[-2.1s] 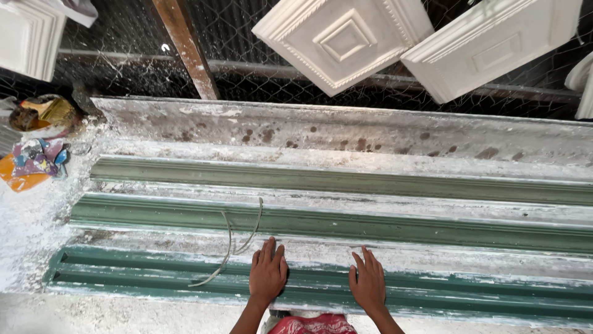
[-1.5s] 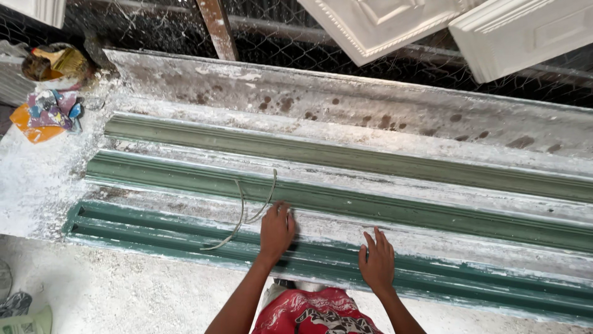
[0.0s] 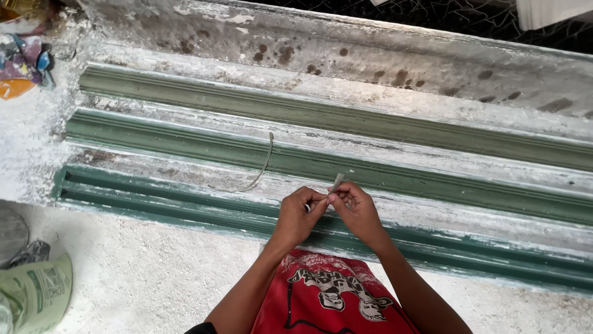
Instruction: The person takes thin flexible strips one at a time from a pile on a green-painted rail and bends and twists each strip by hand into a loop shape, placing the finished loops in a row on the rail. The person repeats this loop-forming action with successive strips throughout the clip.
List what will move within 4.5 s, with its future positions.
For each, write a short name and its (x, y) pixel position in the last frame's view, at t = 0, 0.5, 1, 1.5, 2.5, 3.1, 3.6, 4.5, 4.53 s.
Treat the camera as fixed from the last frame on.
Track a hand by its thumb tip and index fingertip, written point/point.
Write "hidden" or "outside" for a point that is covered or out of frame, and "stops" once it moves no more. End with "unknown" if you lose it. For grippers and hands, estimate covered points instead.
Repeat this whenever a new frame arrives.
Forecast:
pale green flexible strip: (332, 191) (313, 209) (299, 219) (278, 203) (268, 176) (267, 178) (263, 183) (361, 229) (356, 237)
pale green flexible strip: (262, 173) (262, 173) (256, 170) (207, 156) stops
left hand: (327, 202)/(324, 200) (321, 209)/(320, 200) (259, 175)/(257, 172) (276, 183)/(278, 179) (282, 177)/(285, 177) (286, 176)/(287, 171) (282, 173)/(286, 174) (244, 138)/(244, 137) (244, 137)/(243, 135)
right hand: (331, 198)/(329, 192) (329, 201)/(323, 196) (322, 200)/(320, 199) (303, 188)/(302, 185) (296, 180)/(294, 177) (294, 178)/(296, 176) (293, 178)/(292, 174) (495, 242)/(469, 239) (493, 236)/(468, 236)

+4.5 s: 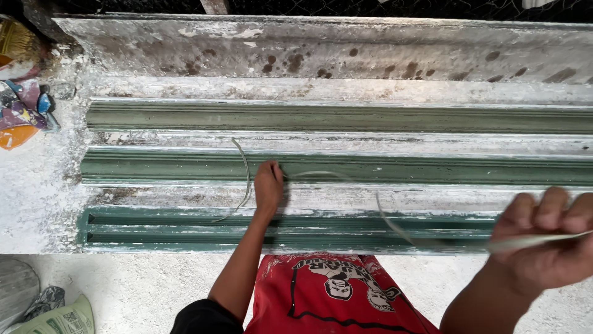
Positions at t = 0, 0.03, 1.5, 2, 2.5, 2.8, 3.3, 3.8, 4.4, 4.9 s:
pale green flexible strip: (496, 246) (492, 256) (337, 194) (437, 222) (348, 198) (349, 184) (346, 189) (344, 190) (345, 199) (465, 256)
thin pale green strip: (313, 173) (315, 176) (282, 161) stops
left hand: (278, 156)/(276, 154) (277, 155)/(275, 153) (336, 184)/(331, 176) (273, 154)/(271, 154) (324, 178)/(330, 169) (345, 190)/(346, 181) (342, 192)/(340, 190) (341, 188)/(340, 182) (342, 192)/(338, 187) (277, 159)/(274, 159)
right hand: (592, 227)/(564, 228) (589, 221)/(562, 224) (339, 187)/(339, 184) (557, 228)/(550, 222) (358, 189)/(357, 174) (356, 190)/(356, 179) (349, 190)/(342, 187) (347, 190)/(342, 185) (347, 194)/(347, 191) (575, 250)/(574, 247)

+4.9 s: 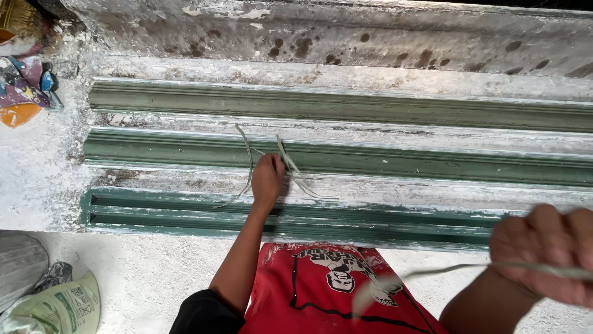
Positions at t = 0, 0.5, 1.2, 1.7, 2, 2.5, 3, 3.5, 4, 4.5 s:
pale green flexible strip: (473, 266) (338, 180) (334, 175) (341, 193) (332, 192) (349, 168) (344, 168) (350, 159) (342, 175) (333, 192)
left hand: (281, 152)/(278, 152) (340, 209)/(341, 186) (329, 185)/(340, 193) (326, 179)/(325, 177) (322, 203)/(336, 192) (324, 179)/(328, 174) (324, 184)/(325, 184) (336, 196)/(333, 190) (347, 226)/(353, 225) (329, 188)/(332, 192)
right hand: outside (360, 160)/(357, 161) (348, 167)/(330, 169) (344, 173)/(333, 183) (336, 202)/(333, 210) (339, 185)/(328, 176) (328, 182)/(317, 174) (341, 176)/(333, 170) (346, 223)/(340, 222) (337, 189)/(339, 189)

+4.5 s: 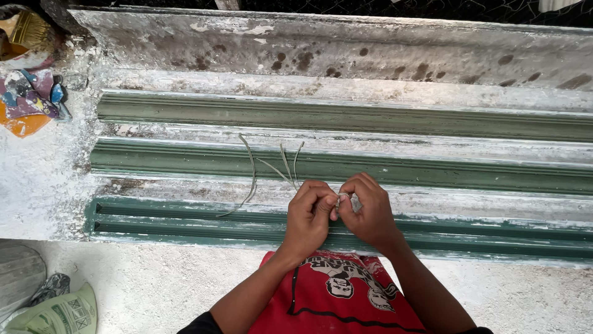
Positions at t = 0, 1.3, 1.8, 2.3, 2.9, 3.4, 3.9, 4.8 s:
pale green flexible strip: (338, 199) (330, 199) (331, 193) (340, 193) (348, 194) (356, 192) (359, 210) (355, 209)
left hand: (334, 195)/(337, 199) (323, 205)/(328, 201) (326, 195)/(329, 193) (340, 197)/(338, 193) (345, 198)/(348, 184) (340, 199)/(345, 194) (343, 213)/(326, 226) (350, 234)/(362, 228)
right hand: (342, 196)/(344, 196) (337, 199)/(334, 196) (334, 201)/(336, 192) (347, 198)/(345, 191) (355, 200)/(354, 192) (347, 198)/(346, 183) (376, 206)/(376, 216) (376, 200)/(371, 198)

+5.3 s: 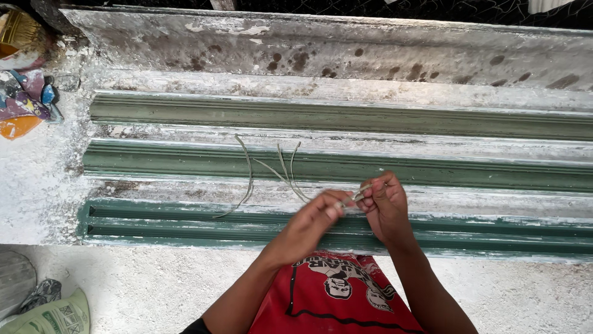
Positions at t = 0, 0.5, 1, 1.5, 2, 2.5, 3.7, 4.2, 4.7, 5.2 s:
pale green flexible strip: (355, 197) (346, 202) (345, 215) (341, 209) (318, 208) (332, 210) (364, 184) (325, 161) stops
thin pale green strip: (292, 171) (292, 171) (292, 171) (292, 171) (292, 171) (292, 171) (292, 171) (292, 171) (303, 166) (384, 173)
left hand: (333, 210)/(347, 207) (335, 200)/(332, 198) (332, 219)/(342, 234) (332, 208)/(330, 210) (313, 181)/(305, 182) (313, 218)/(323, 215) (337, 195)/(342, 195) (306, 164)/(293, 157) (306, 169)/(299, 178) (372, 184)/(367, 178)
right hand: (379, 183)/(377, 187) (361, 203)/(361, 204) (360, 197)/(358, 200) (354, 209)/(354, 207) (327, 234)/(336, 233) (349, 207)/(352, 213) (379, 178)/(373, 174) (390, 186)/(380, 183) (388, 188)/(378, 185) (392, 172)/(379, 159)

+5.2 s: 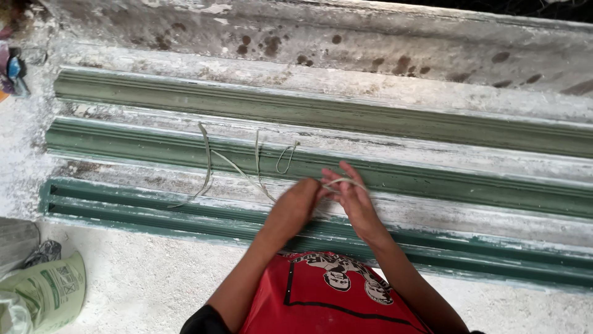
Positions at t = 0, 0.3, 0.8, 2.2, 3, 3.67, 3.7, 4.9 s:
thin pale green strip: (338, 181) (346, 207) (344, 199) (354, 217) (369, 188) (363, 188) (360, 189) (352, 211)
left hand: (321, 193)/(317, 186) (346, 217)/(348, 208) (331, 189)/(342, 191) (336, 209)/(340, 187) (340, 199)/(339, 194) (345, 219)/(344, 213) (345, 221)/(344, 214) (349, 199)/(353, 207)
right hand: (348, 181)/(338, 164) (395, 167)/(379, 164) (377, 181)/(368, 185) (351, 199)/(342, 206) (350, 201)/(337, 187) (348, 200)/(339, 199) (348, 202)/(338, 200) (357, 205)/(360, 205)

